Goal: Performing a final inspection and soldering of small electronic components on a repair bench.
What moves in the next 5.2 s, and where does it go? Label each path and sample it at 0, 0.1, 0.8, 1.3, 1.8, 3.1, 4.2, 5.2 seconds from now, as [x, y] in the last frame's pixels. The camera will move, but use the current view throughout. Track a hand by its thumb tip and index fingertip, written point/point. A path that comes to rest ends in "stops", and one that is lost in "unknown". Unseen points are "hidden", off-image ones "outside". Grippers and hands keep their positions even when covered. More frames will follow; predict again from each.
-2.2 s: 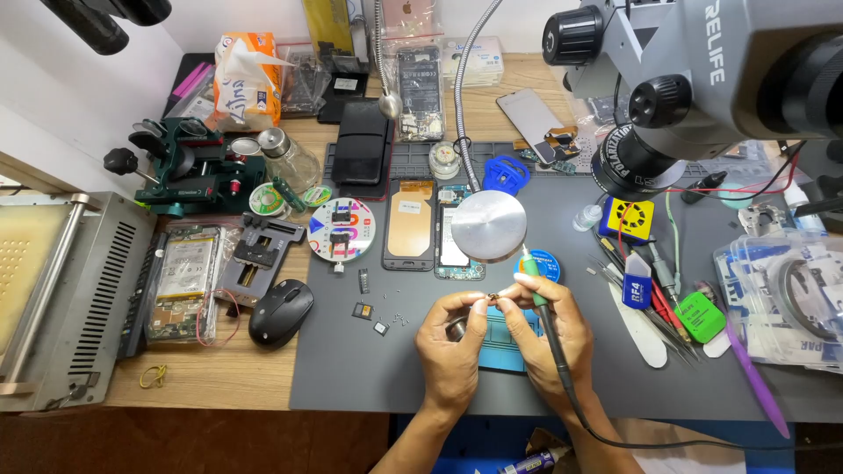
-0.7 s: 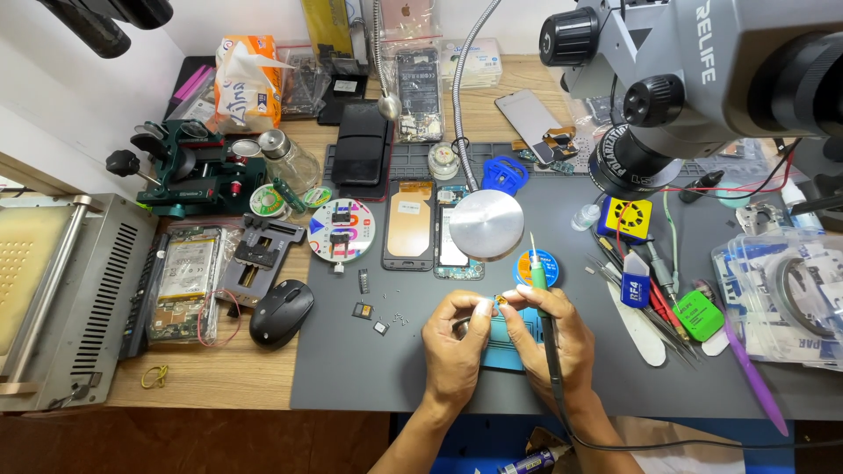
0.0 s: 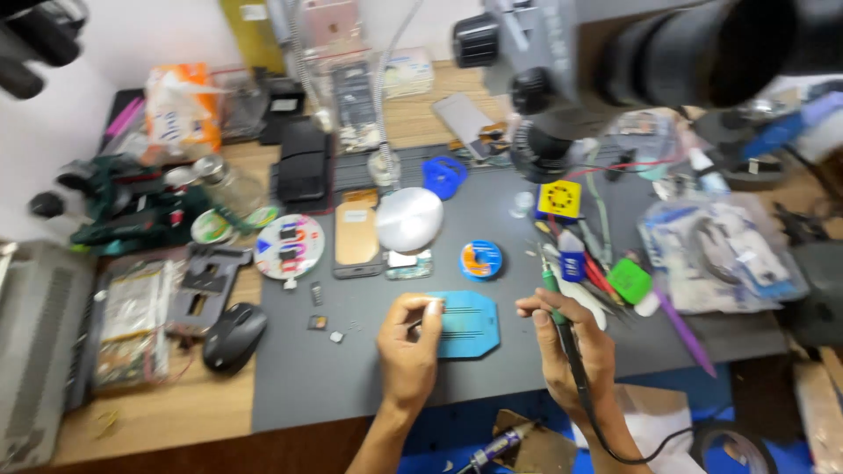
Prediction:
green and black soldering iron: [561, 324] [611, 341] outside outside hidden hidden outside hidden
small black jumper wire spool: [414, 332] [415, 330] [410, 332] [418, 341] [430, 351] [419, 380] [420, 366] [417, 372]
tiny gold flex component: [445, 310] [445, 311] [448, 324] [469, 332] stops
left hand: [434, 305]/[439, 309] [438, 309]/[442, 312] [442, 319]/[435, 324] [443, 344]/[444, 328] [449, 353]/[445, 334] [437, 370]/[441, 356] [438, 371]/[427, 341] [436, 368]/[437, 352]
right hand: [540, 317]/[542, 291] [574, 331]/[576, 300] outside outside unknown

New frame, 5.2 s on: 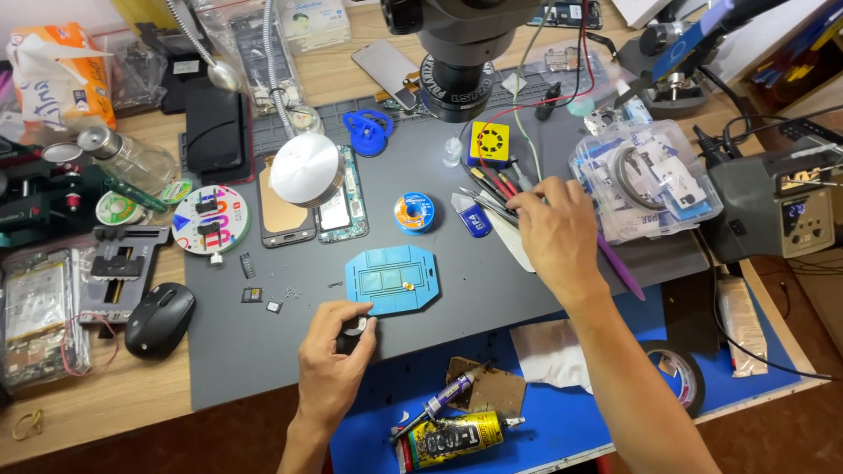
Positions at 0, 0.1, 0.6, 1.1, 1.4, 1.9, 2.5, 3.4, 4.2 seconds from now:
small black jumper wire spool: [352, 330] [351, 332] [358, 332] [361, 337] [363, 337] [370, 334] stops
black and gold precision knife: [498, 192] [498, 192] [488, 199] [484, 211] [498, 241] [428, 373] [411, 373] [403, 378] [405, 379]
right hand: [524, 205]/[513, 201] [526, 205]/[515, 200] [520, 212]/[524, 208] [524, 221]/[530, 213] [532, 254]/[534, 242] [435, 355]/[446, 347] [419, 354]/[416, 343] [411, 357]/[419, 354] [409, 356]/[418, 357]

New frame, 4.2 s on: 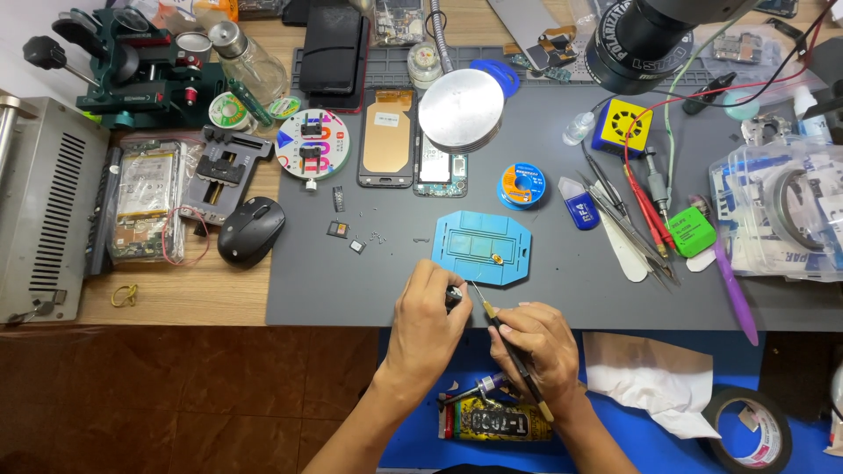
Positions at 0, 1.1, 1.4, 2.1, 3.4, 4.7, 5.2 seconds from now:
black and gold precision knife: [518, 359] [526, 361] [528, 358] [508, 288] [542, 348] [519, 352] [519, 353]
left hand: [461, 289]/[458, 289] [462, 288]/[458, 290] [463, 285]/[461, 285] [471, 280]/[472, 276] [464, 284]/[459, 287] [464, 284]/[457, 290] [464, 290]/[460, 284]
right hand: [491, 332]/[505, 336] [502, 333]/[498, 316] [503, 328]/[499, 309] [485, 274]/[482, 269] [523, 331]/[519, 304] [502, 332]/[492, 318] [500, 341]/[490, 320]

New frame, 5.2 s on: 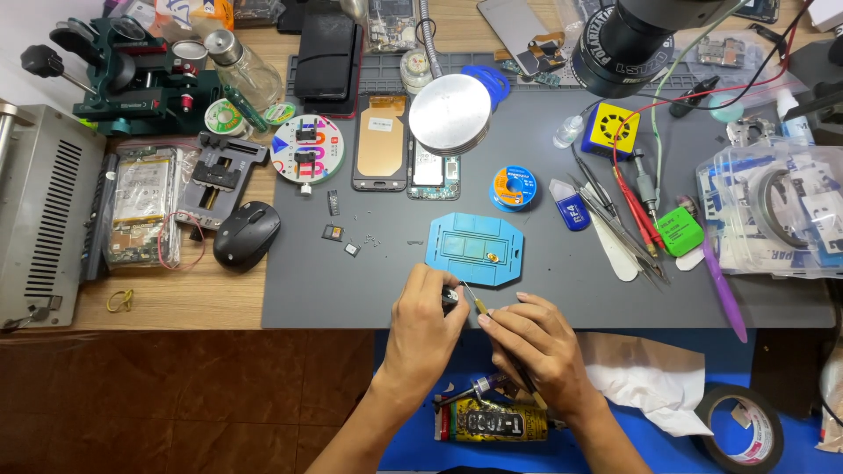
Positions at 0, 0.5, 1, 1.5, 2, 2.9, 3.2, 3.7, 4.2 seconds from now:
small black jumper wire spool: [449, 298] [443, 292] [447, 282] [434, 265] [444, 297] [457, 322] [450, 315] [413, 288] [413, 286]
black and gold precision knife: [512, 354] [512, 354] [511, 354] [511, 354] [552, 326] [533, 329] [544, 325] [644, 259] hidden
left hand: [458, 292]/[454, 287] [455, 289]/[459, 272] [461, 280]/[466, 265] [457, 260]/[459, 248] [469, 302]/[463, 279] [486, 328]/[498, 311] [483, 307]/[482, 314] [441, 271]/[442, 271] [442, 270]/[444, 271]
right hand: [494, 343]/[484, 322] [494, 340]/[484, 321] [493, 339]/[485, 320] [495, 342]/[485, 321] [509, 323]/[508, 293] [507, 318]/[505, 310] [517, 307]/[520, 301] [662, 255]/[630, 260] [579, 205]/[583, 183]

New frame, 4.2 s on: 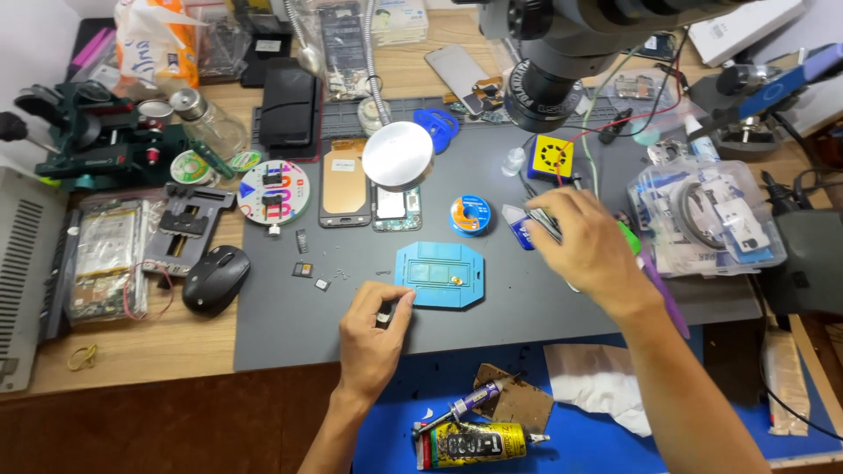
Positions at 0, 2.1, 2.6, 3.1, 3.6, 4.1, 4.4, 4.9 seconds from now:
green and black soldering iron: hidden outside outside [584, 328] [508, 312] [498, 320] stops
small black jumper wire spool: [383, 315] hidden hidden [396, 315] [405, 311] [414, 307] stops
right hand: [529, 227]/[531, 207] outside [814, 304]/[817, 291] [549, 305]/[548, 281] [485, 310]/[485, 292] [474, 317]/[475, 298] [472, 319]/[472, 300] [469, 318]/[468, 298]

